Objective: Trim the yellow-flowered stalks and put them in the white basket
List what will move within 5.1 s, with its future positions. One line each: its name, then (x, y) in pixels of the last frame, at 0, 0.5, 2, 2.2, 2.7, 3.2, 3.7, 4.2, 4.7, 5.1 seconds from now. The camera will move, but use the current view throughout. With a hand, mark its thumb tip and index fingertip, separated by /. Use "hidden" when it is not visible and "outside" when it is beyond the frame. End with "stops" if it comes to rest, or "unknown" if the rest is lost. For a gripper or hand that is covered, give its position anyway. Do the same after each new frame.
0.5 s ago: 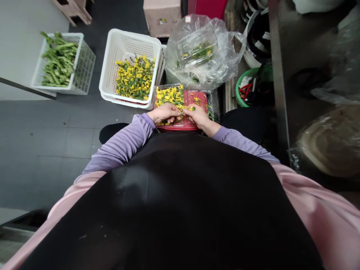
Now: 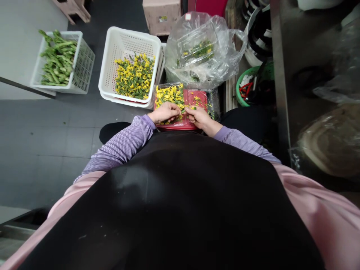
left hand: (180, 114)/(181, 117) (179, 119)/(178, 120) (176, 118)/(176, 118) (177, 118)/(176, 117) (176, 111)/(176, 113) (169, 117)/(169, 120) (178, 105)/(174, 108) (184, 112)/(179, 116) (181, 116)/(180, 119) (169, 111)/(168, 110)
right hand: (181, 107)/(187, 110) (185, 110)/(189, 109) (187, 106)/(188, 107) (182, 110)/(186, 109) (183, 106)/(187, 107) (183, 111)/(189, 110) (176, 114)/(179, 110) (177, 108)/(184, 108) (180, 109)/(187, 110) (186, 105)/(188, 106)

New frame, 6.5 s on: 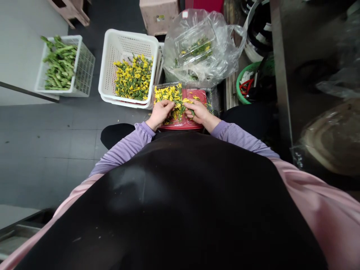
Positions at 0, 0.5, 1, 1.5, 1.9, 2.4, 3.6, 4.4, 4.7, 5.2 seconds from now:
bunch of yellow-flowered stalks: (190, 108) (191, 108) (192, 107) (192, 107) (192, 108) (193, 109) (198, 107) (186, 110) stops
left hand: (174, 104)/(175, 107) (183, 109)/(180, 115) (183, 112)/(181, 117) (182, 113)/(182, 117) (183, 114)/(181, 117) (182, 114)/(182, 120) (172, 118)/(172, 121) (175, 106)/(173, 104) (181, 104)/(177, 105) (184, 107)/(180, 108)
right hand: (179, 103)/(186, 103) (181, 105)/(187, 104) (181, 105)/(184, 106) (181, 104)/(186, 105) (180, 104)/(187, 105) (183, 102)/(190, 105) (189, 97)/(192, 99) (175, 110)/(179, 107) (174, 107)/(181, 106) (178, 107)/(182, 108)

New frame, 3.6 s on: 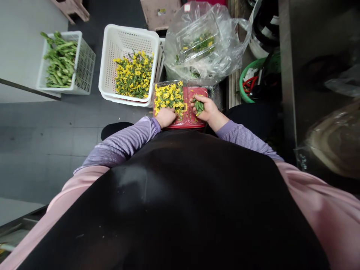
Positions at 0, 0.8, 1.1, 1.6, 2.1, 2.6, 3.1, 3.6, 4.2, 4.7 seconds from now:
bunch of yellow-flowered stalks: (199, 106) (187, 108) (187, 107) (188, 109) (187, 110) (189, 109) (188, 109) (187, 111) (187, 111) (193, 104)
left hand: (173, 116)/(172, 119) (175, 105)/(174, 102) (181, 103)/(178, 103) (184, 106)/(180, 106) (180, 107)/(180, 105) (182, 108)/(176, 109) (184, 109)/(177, 112) (181, 115)/(176, 117) (184, 121)/(184, 118) (177, 110)/(180, 113)
right hand: (190, 95)/(193, 97) (176, 109)/(179, 105) (175, 106)/(181, 105) (178, 105)/(183, 107) (177, 110)/(182, 108) (178, 109)/(180, 106) (179, 113)/(183, 108) (179, 117)/(182, 111) (177, 114)/(181, 112) (182, 103)/(188, 102)

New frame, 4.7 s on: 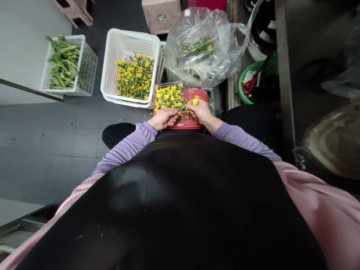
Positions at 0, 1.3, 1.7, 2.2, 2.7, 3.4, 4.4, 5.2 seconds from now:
left hand: (178, 111)/(181, 114) (179, 115)/(177, 122) (184, 114)/(183, 116) (182, 107)/(181, 106) (174, 113)/(176, 114) (173, 106)/(170, 101) (183, 110)/(176, 109) (185, 111)/(183, 114)
right hand: (182, 105)/(188, 103) (183, 104)/(188, 106) (186, 98)/(190, 102) (183, 98)/(189, 102) (185, 100)/(190, 102) (178, 107)/(182, 104) (178, 108)/(181, 107) (180, 103)/(186, 106)

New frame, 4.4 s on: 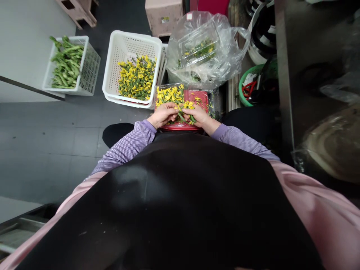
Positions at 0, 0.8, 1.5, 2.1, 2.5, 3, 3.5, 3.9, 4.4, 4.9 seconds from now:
bunch of yellow-flowered stalks: (191, 112) (193, 110) (190, 107) (189, 113) (191, 113) (192, 112) (192, 112) (198, 108) (197, 109) (195, 108)
left hand: (183, 111)/(177, 110) (185, 112)/(183, 115) (184, 111)/(182, 117) (181, 103)/(176, 106) (178, 101)/(177, 104) (183, 116)/(181, 120) (182, 114)/(181, 119) (171, 112)/(172, 113) (176, 115)/(176, 117) (178, 107)/(174, 108)
right hand: (179, 109)/(182, 108) (181, 104)/(186, 107) (181, 108)/(186, 103) (179, 113)/(184, 111) (179, 113)/(185, 111) (179, 107)/(186, 109) (180, 108)/(185, 111) (189, 99)/(194, 100) (188, 106)/(191, 104) (182, 106)/(188, 106)

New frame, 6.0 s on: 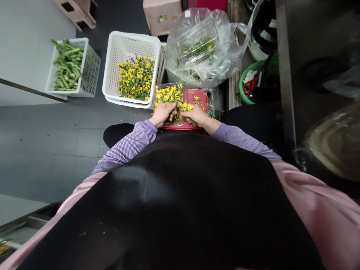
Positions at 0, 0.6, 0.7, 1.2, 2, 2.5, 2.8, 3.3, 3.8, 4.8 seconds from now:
bunch of yellow-flowered stalks: (188, 112) (190, 112) (192, 110) (193, 109) (196, 107) (187, 110) (188, 111) (191, 111) (192, 110) (195, 109)
left hand: (181, 101)/(179, 109) (188, 101)/(184, 116) (188, 105)/(184, 117) (181, 111)/(181, 114) (174, 118)/(173, 119) (177, 107)/(177, 107) (180, 101)/(180, 105) (182, 105)/(184, 107) (181, 108)/(178, 111) (176, 117)/(177, 118)
right hand: (179, 115)/(183, 112) (178, 112)/(184, 111) (180, 109)/(185, 109) (181, 104)/(185, 106) (185, 101)/(190, 102) (176, 112)/(180, 107) (176, 114)/(182, 109) (178, 113)/(181, 110) (181, 111)/(182, 106) (183, 107)/(188, 106)

